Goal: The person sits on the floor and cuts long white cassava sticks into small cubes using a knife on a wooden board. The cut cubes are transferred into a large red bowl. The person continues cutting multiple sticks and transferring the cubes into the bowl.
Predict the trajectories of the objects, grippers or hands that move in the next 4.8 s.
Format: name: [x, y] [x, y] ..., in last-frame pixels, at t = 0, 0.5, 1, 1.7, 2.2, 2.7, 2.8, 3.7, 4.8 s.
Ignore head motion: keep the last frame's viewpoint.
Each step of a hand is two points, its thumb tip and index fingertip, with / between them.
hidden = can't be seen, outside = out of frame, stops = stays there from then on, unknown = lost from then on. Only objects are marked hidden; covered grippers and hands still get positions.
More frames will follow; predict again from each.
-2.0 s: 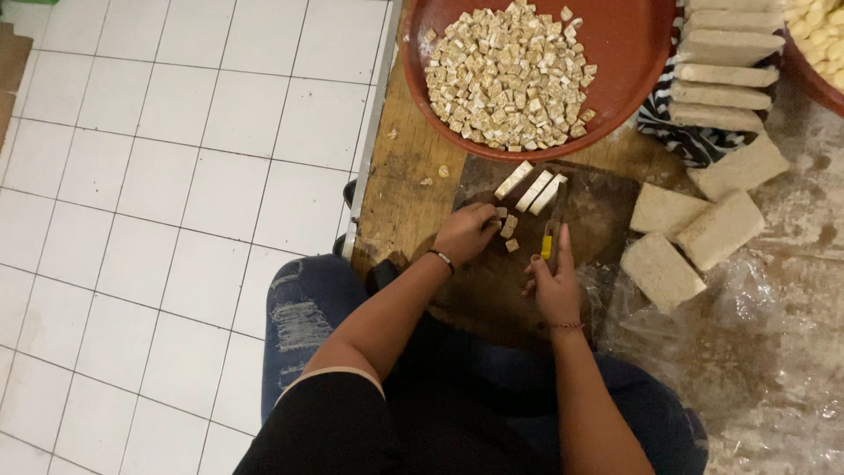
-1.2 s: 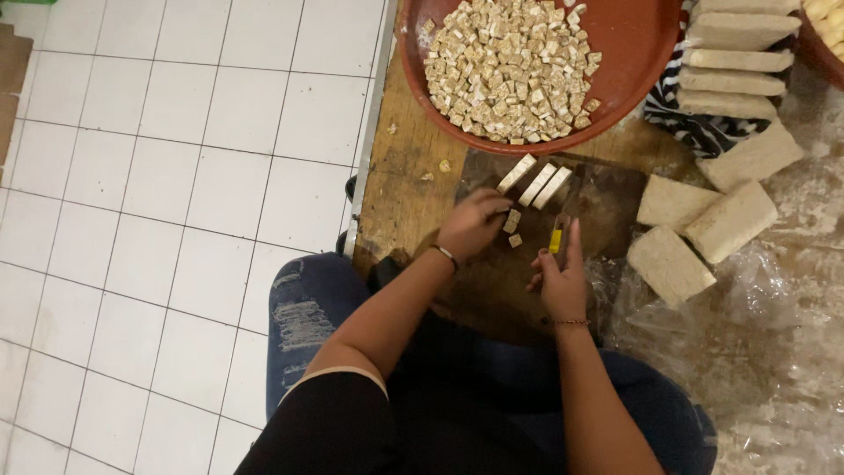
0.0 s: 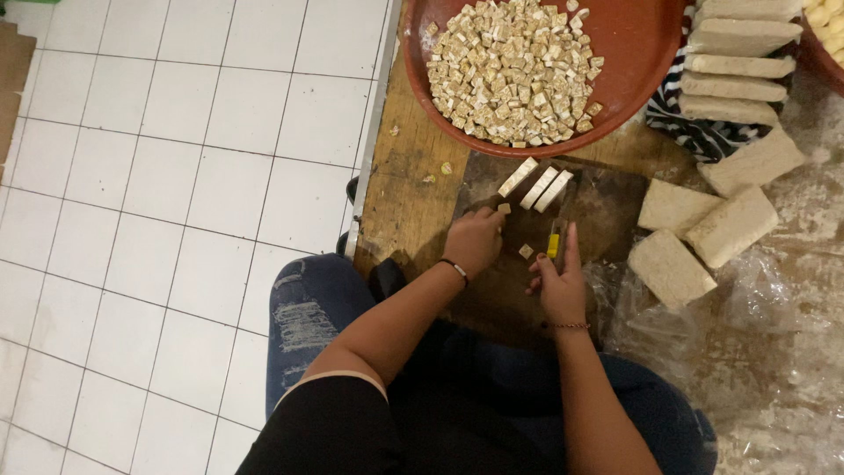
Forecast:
yellow-handled knife: [557, 226] [555, 228] [567, 226] [568, 225] [562, 236] [551, 246] [551, 247] [568, 237] [529, 232]
white cassava stick: [517, 177] [517, 177] [517, 177] [517, 177] [517, 177] [517, 177] [517, 177] [518, 175] [484, 223]
left hand: [496, 231]/[501, 219] [486, 79]/[477, 27] [504, 218]/[505, 208] [524, 257]/[522, 253] [516, 131]/[475, 61] [499, 111]/[491, 35] [489, 98]/[494, 27] [517, 196]/[515, 171] [496, 233]/[496, 206]
right hand: [542, 259]/[573, 224] [540, 259]/[571, 225] [549, 256]/[585, 223] [549, 258]/[584, 227] [546, 264]/[580, 235] [535, 276]/[565, 244] [536, 276]/[566, 245] [549, 263]/[587, 236] [524, 266]/[539, 223]

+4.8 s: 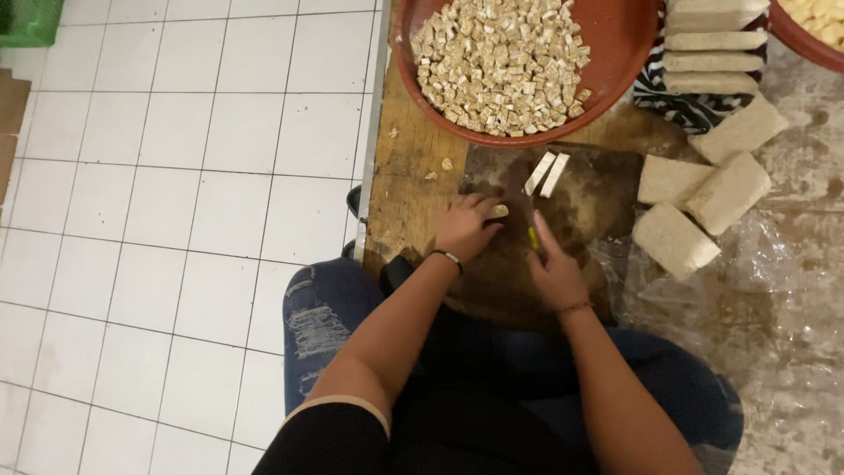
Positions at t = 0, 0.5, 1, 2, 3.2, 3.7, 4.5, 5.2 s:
yellow-handled knife: [531, 222] [514, 235] [515, 235] [523, 240] [515, 237] stops
right hand: [530, 256]/[540, 213] [522, 271]/[516, 227] [525, 274]/[518, 232] [534, 283]/[530, 238] [527, 278]/[519, 235] stops

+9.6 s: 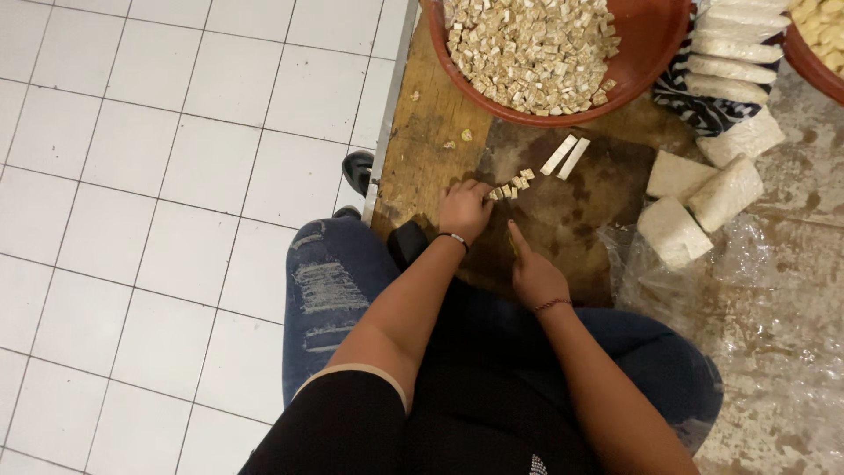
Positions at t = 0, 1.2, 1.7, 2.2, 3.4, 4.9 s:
yellow-handled knife: [508, 224] [507, 227] [510, 227] [508, 228] [577, 297] [568, 264]
left hand: [492, 200]/[491, 189] [489, 200]/[487, 189] [489, 204]/[486, 194] [491, 208]/[487, 202] [502, 192]/[495, 189] [509, 208]/[505, 190]
right hand: [518, 263]/[511, 221] [516, 267]/[510, 225] [517, 267]/[513, 225] [517, 265]/[509, 224] [565, 338]/[591, 295] [557, 291]/[581, 263]

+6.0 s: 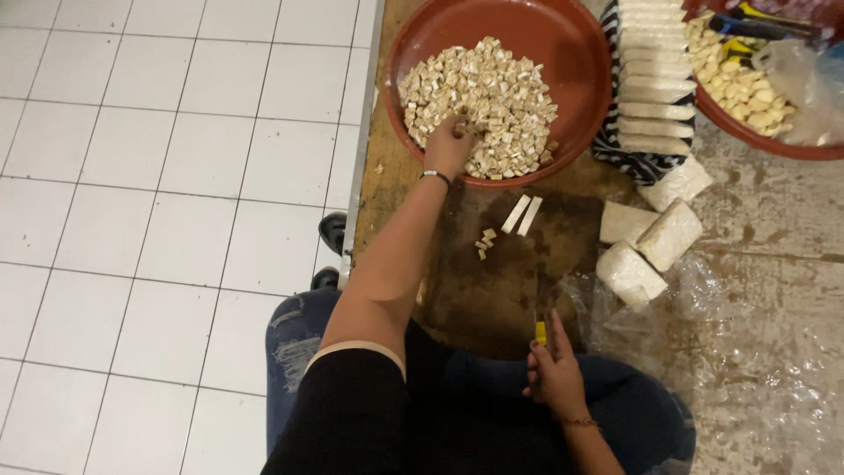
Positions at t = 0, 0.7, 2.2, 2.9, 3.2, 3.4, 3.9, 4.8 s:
yellow-handled knife: [539, 314] [538, 313] [536, 318] [536, 314] [535, 315] [535, 316] [532, 318] [539, 293]
white cassava stick: [516, 214] [516, 214] [516, 214] [516, 214] [516, 214] [516, 214] [517, 213] [469, 271]
handful of cassava cubes: [481, 249] [483, 239] [467, 136] hidden hidden hidden hidden hidden
small cluster of cassava cubes: [488, 237] [488, 237] [488, 237] [488, 239] [481, 208] [479, 157] hidden hidden
left hand: [476, 125]/[467, 111] [484, 243]/[471, 231] [468, 128]/[475, 119] [490, 243]/[486, 237] [485, 199]/[484, 200] [478, 142]/[483, 145] [509, 205]/[506, 192] [465, 256]/[464, 247]
right hand: [533, 344]/[554, 313] [531, 343]/[553, 310] [530, 351]/[549, 318] [529, 346]/[549, 311] [529, 345]/[548, 312] [529, 346]/[547, 314] [526, 348]/[545, 316] [532, 321]/[551, 290]

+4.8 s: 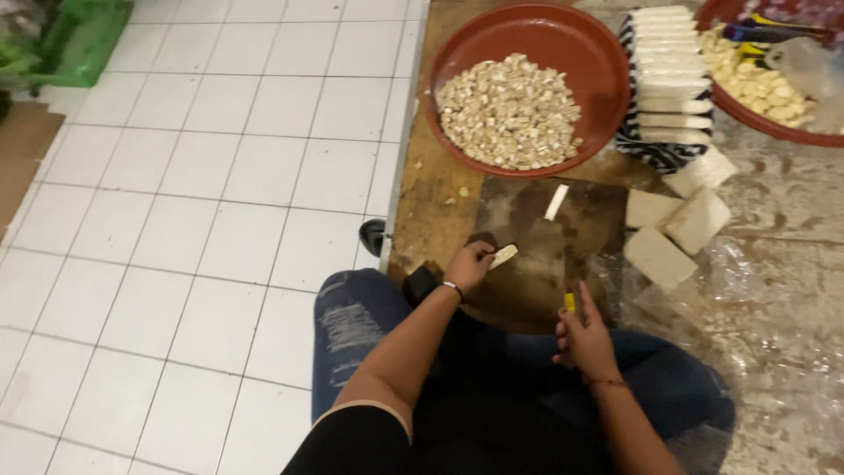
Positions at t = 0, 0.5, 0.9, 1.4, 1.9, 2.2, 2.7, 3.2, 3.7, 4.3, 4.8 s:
yellow-handled knife: [568, 286] [576, 285] [576, 287] [530, 275] [519, 259] [520, 261] [517, 260] [516, 258] [529, 263] [519, 262] [515, 261]
white cassava stick: [500, 257] [496, 254] [494, 262] [497, 250] [498, 246] [498, 248] [498, 250] [498, 246] [499, 239] [498, 245] [498, 246]
left hand: [496, 251]/[495, 243] [495, 260]/[488, 248] [494, 273]/[493, 261] [503, 253]/[502, 245] [506, 249]/[501, 242] [505, 251]/[502, 244] [505, 251]/[502, 244] [505, 248]/[501, 242] [507, 245]/[500, 233] [503, 246]/[499, 241] [504, 248]/[501, 244]
right hand: [562, 312]/[581, 285] [569, 313]/[590, 281] [569, 317]/[590, 284] [532, 313]/[536, 268] [527, 293]/[521, 257] [529, 297]/[523, 259] [525, 295]/[519, 258] [523, 287]/[519, 256] [537, 299]/[534, 261] [527, 298]/[521, 264] [524, 297]/[519, 262]

